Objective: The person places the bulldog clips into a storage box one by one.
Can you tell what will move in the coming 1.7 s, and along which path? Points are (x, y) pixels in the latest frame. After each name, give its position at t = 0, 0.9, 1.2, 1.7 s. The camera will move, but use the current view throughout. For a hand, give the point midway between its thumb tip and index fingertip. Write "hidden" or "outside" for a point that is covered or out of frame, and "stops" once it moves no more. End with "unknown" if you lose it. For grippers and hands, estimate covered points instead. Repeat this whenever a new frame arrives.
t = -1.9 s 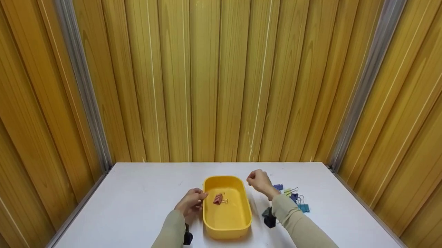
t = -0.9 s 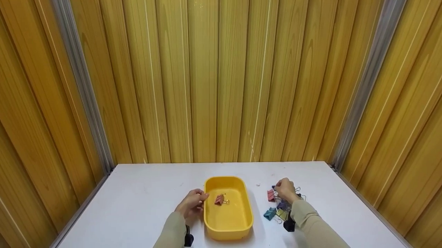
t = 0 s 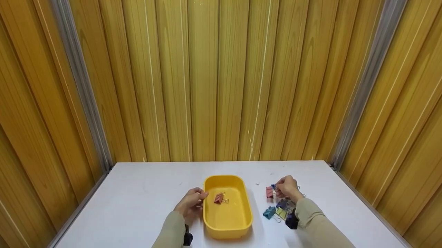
pink bulldog clip: (269, 192) (258, 183) (251, 182) (241, 182)
right hand: (280, 189) (268, 179) (261, 177) (250, 177)

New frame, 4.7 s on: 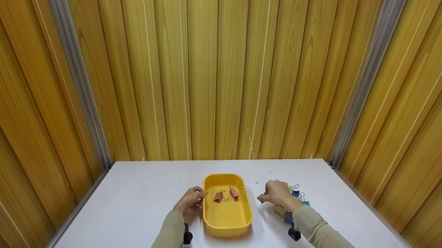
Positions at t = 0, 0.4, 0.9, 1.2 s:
teal bulldog clip: (262, 198) (257, 190) (250, 185) (246, 183)
right hand: (265, 199) (260, 193) (253, 187) (248, 186)

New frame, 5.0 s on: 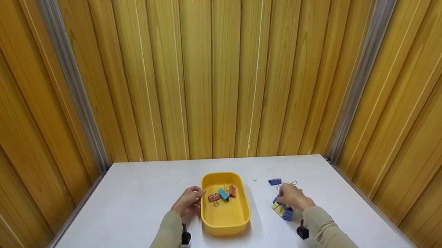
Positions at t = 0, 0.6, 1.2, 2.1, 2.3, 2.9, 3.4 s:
yellow bulldog clip: (278, 209) (277, 212) (276, 212) (270, 204) (267, 201) (259, 193) (246, 188)
right hand: (282, 200) (282, 203) (282, 206) (277, 200) (275, 196) (268, 189) (255, 184)

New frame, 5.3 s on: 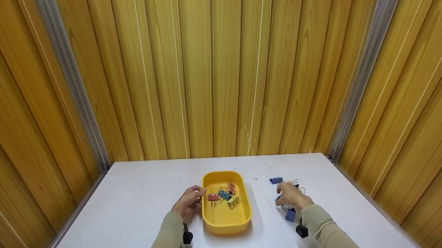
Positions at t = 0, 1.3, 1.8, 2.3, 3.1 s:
blue bulldog clip: (279, 199) (272, 188) (266, 183) (255, 180) (243, 178)
right hand: (281, 201) (276, 192) (269, 186) (258, 183) (246, 180)

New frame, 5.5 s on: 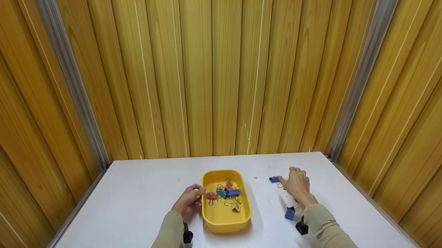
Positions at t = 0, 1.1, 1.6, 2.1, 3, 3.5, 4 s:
teal bulldog clip: hidden (302, 200) (304, 200) (306, 194) (293, 180) (282, 177) (271, 175)
right hand: (289, 177) (304, 201) (306, 201) (309, 194) (297, 183) (287, 181) (275, 181)

